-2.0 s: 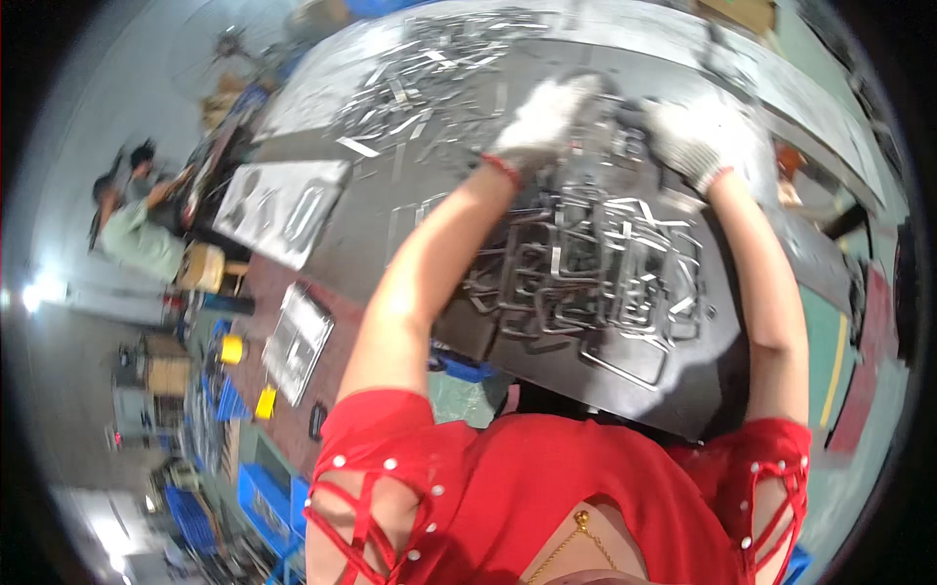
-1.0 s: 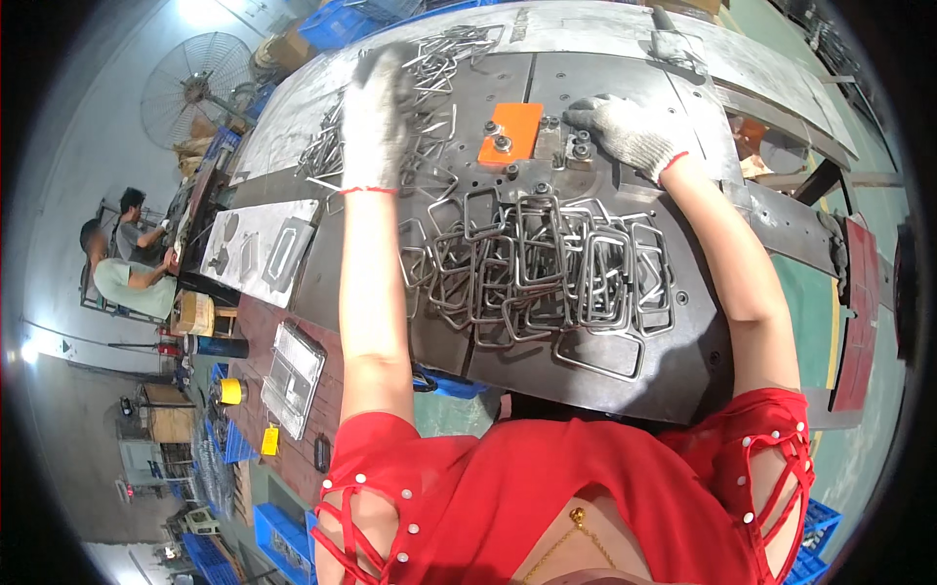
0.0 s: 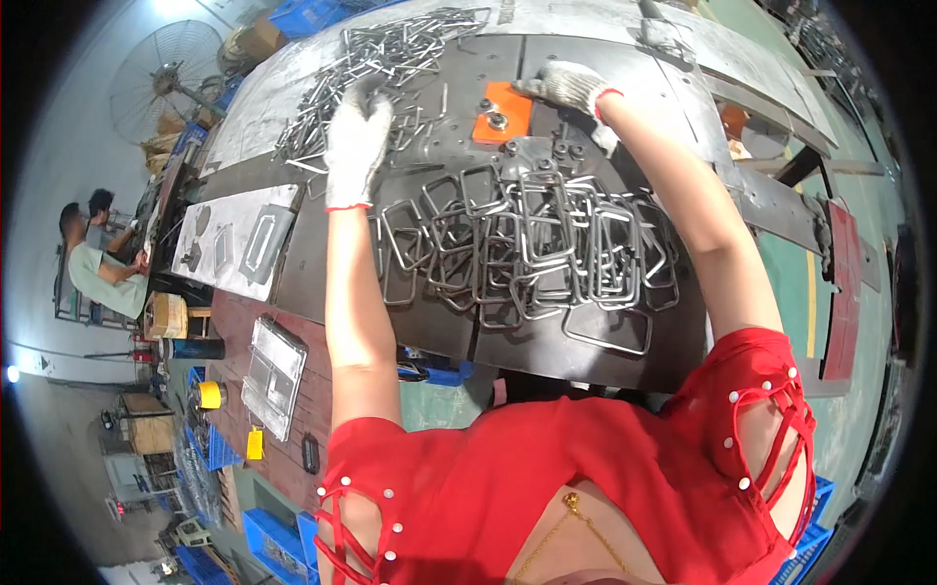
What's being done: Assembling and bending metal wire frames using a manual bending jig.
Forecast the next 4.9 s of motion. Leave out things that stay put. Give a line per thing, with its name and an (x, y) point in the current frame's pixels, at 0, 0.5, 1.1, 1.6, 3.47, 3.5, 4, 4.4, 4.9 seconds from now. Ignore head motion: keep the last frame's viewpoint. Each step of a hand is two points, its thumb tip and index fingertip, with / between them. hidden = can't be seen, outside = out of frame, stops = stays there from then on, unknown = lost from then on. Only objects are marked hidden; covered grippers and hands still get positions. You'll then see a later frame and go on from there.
bent steel wire piece: (384, 105) (389, 114) (502, 77) (524, 113) stops
left hand: (383, 95)/(376, 78) (376, 83)/(374, 74) (386, 82)/(395, 76) (384, 86)/(394, 78) (509, 68)/(510, 85) (512, 66)/(512, 83) (512, 69)/(513, 86) (512, 80)/(507, 89) (513, 87)/(507, 83)
right hand: (514, 89)/(546, 94) (404, 169)/(435, 165) (516, 50)/(511, 43) (528, 103)/(517, 100) (582, 108)/(557, 99) stops

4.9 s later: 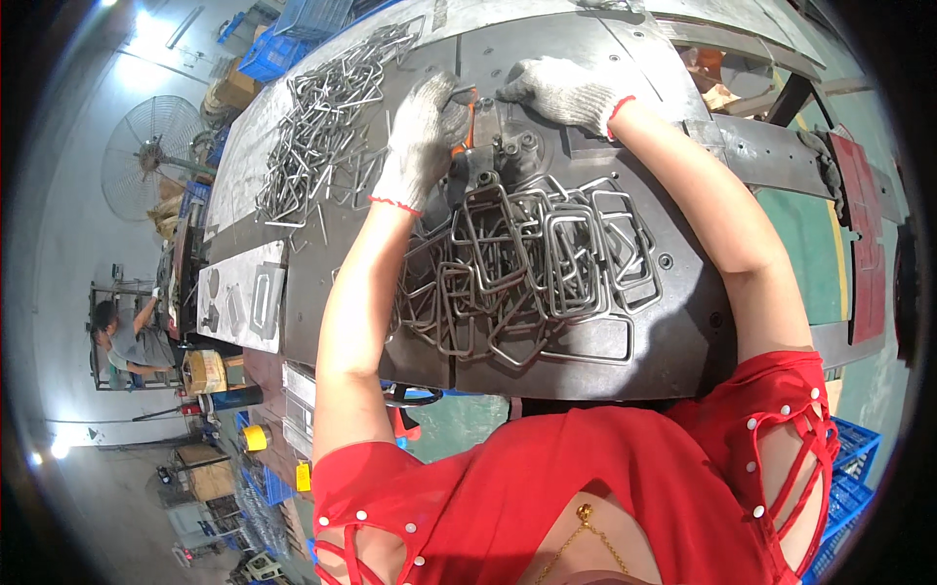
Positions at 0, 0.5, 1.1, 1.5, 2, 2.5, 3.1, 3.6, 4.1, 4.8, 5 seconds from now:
bent steel wire piece: (473, 113) (486, 97) (503, 78) (505, 77) (503, 78) (304, 158) hidden hidden hidden hidden hidden
bent steel wire piece: hidden hidden hidden hidden hidden hidden hidden (449, 135) (368, 151) (476, 121) (473, 119)
left hand: (449, 98)/(444, 95) (478, 111)/(472, 75) (494, 93)/(491, 73) (491, 92)/(490, 73) (488, 85)/(490, 73) (285, 140)/(299, 130) (364, 188)/(347, 185) (294, 163)/(294, 158) (325, 149)/(337, 134) (323, 149)/(335, 140) (322, 151)/(333, 141)
right hand: (530, 97)/(504, 94) (527, 88)/(516, 84) (526, 84)/(524, 89) (528, 83)/(524, 88) (535, 86)/(516, 87) (521, 92)/(506, 81) (465, 88)/(509, 88) (413, 78)/(458, 79) (381, 147)/(380, 152) (461, 78)/(458, 70) (462, 93)/(454, 87)

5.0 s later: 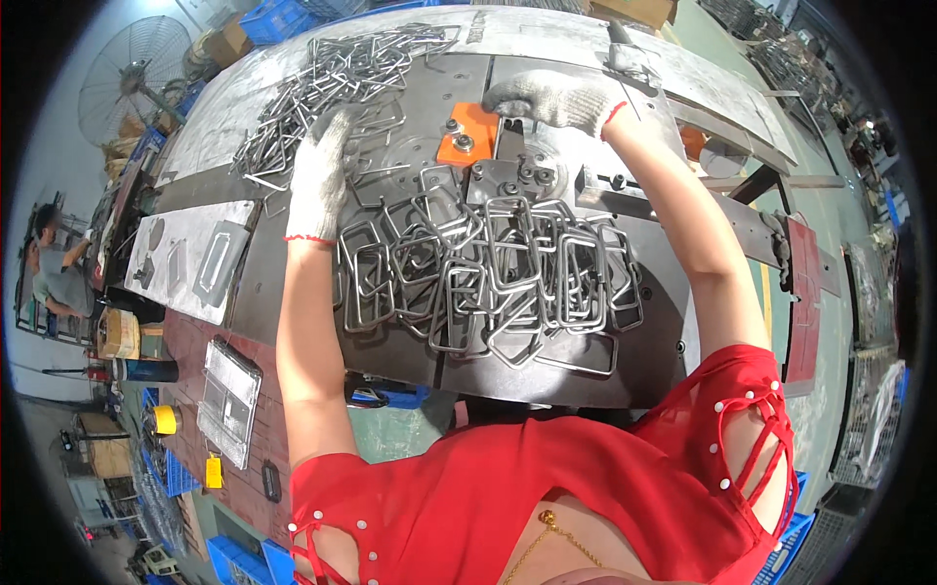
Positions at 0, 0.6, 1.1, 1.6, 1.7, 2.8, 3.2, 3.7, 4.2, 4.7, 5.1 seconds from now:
bent steel wire piece: (498, 135) (503, 137) (498, 128) (502, 126) (502, 126) (491, 116) (493, 115) (494, 113) (496, 111) hidden hidden
left hand: (346, 115)/(352, 110) (334, 102)/(350, 102) (498, 73)/(502, 77) (509, 86)/(512, 88) (508, 85)/(514, 89) (501, 78)/(503, 80) (470, 82)/(481, 83) (480, 80)/(489, 80) (491, 70)/(496, 79) (291, 153)/(289, 146) (282, 185)/(285, 173)
right hand: (500, 107)/(489, 100) (551, 128)/(529, 123) (549, 129)/(525, 122) (549, 132)/(523, 122) (548, 131)/(524, 122) (550, 131)/(524, 118) (541, 100)/(526, 91) (509, 104)/(501, 95) (532, 106)/(525, 96) (516, 102)/(519, 102) (511, 99)/(518, 101)

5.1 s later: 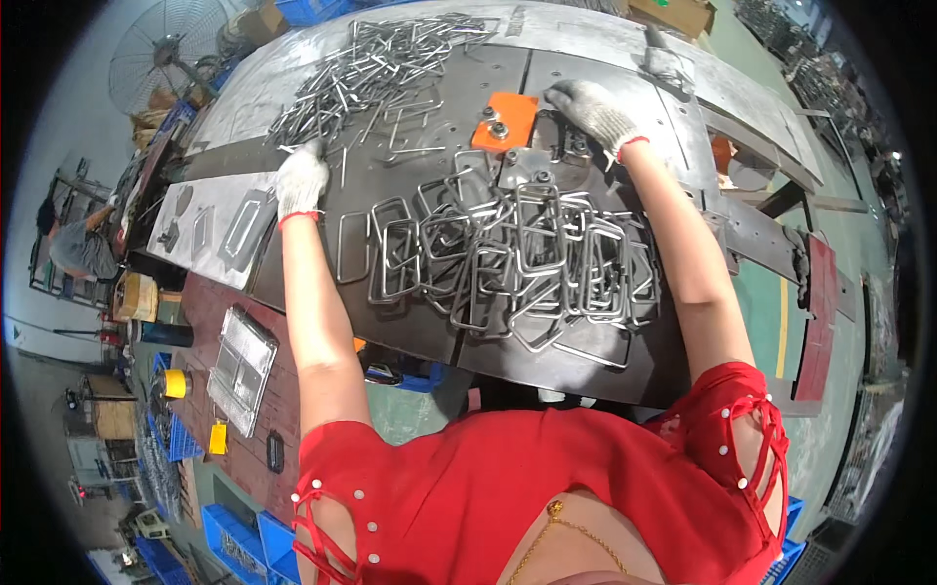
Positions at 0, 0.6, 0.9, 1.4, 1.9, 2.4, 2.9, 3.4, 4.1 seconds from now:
bent steel wire piece: (300, 151) (327, 113) (343, 127) (334, 119) (522, 69) (535, 120) (537, 124) (528, 125) (527, 116)
left hand: (315, 159)/(318, 149) (313, 115)/(298, 105) (327, 116)/(322, 98) (346, 106)/(342, 96) (343, 107)/(345, 94) (348, 102)/(368, 104) (339, 103)/(355, 105) (473, 37)/(488, 52) (553, 72)/(548, 86)
right hand: (546, 93)/(552, 95) (516, 102)/(545, 110) (521, 64)/(540, 72) (393, 92)/(396, 81) (516, 37)/(514, 32) (538, 95)/(538, 97) (565, 103)/(552, 98) (573, 128)/(556, 117) (561, 118)/(554, 116)

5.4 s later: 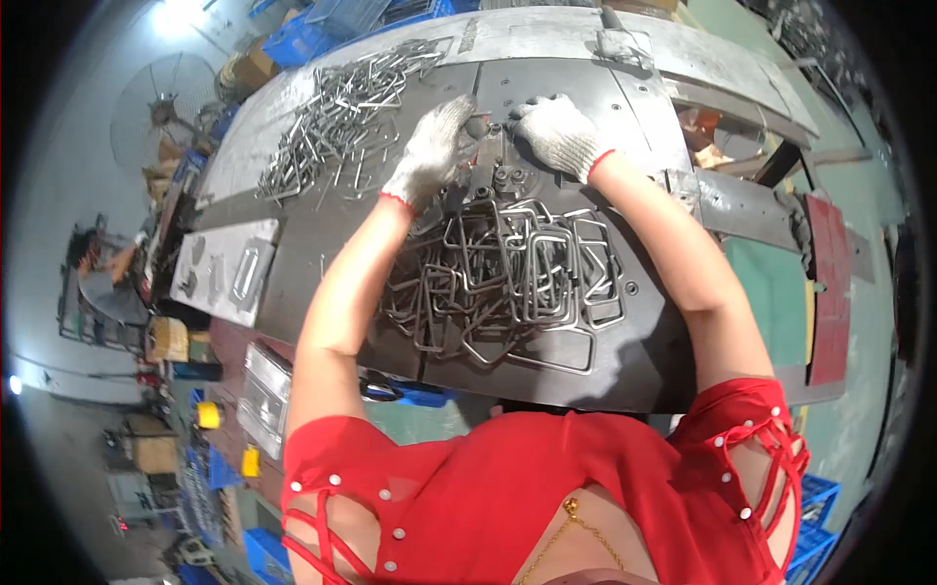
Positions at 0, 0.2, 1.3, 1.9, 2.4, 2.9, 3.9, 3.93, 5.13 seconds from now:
bent steel wire piece: (485, 124) (495, 116) (492, 116) (494, 114) (423, 116) hidden hidden hidden hidden
left hand: (465, 141)/(467, 99) (478, 139)/(479, 92) (475, 150)/(478, 99) (476, 110)/(484, 120) (389, 57)/(409, 65) (365, 172)/(353, 164) (303, 150)/(296, 142) (302, 150)/(295, 142) (277, 158)/(282, 151)

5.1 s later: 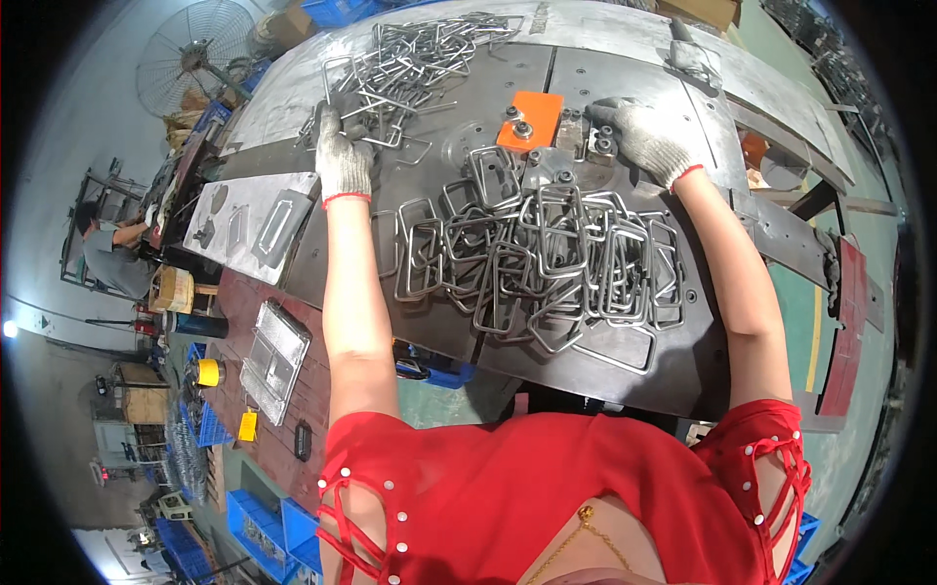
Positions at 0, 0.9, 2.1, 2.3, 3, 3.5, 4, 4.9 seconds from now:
bent steel wire piece: (337, 95) (331, 103) (459, 83) (547, 101) (557, 119) (560, 126) (556, 100) (556, 108)
left hand: (326, 108)/(332, 102) (311, 112)/(316, 105) (449, 114)/(446, 80) (413, 80)/(430, 72) (394, 84)/(413, 76) (391, 82)/(409, 78) (547, 61)/(559, 72) (555, 112)/(562, 85)
right hand: (615, 131)/(593, 112) (559, 94)/(578, 97) (496, 57)/(499, 53) (550, 32)/(547, 32) (564, 83)/(565, 76) (603, 123)/(584, 113) (605, 119)/(581, 112) (600, 125)/(592, 119)

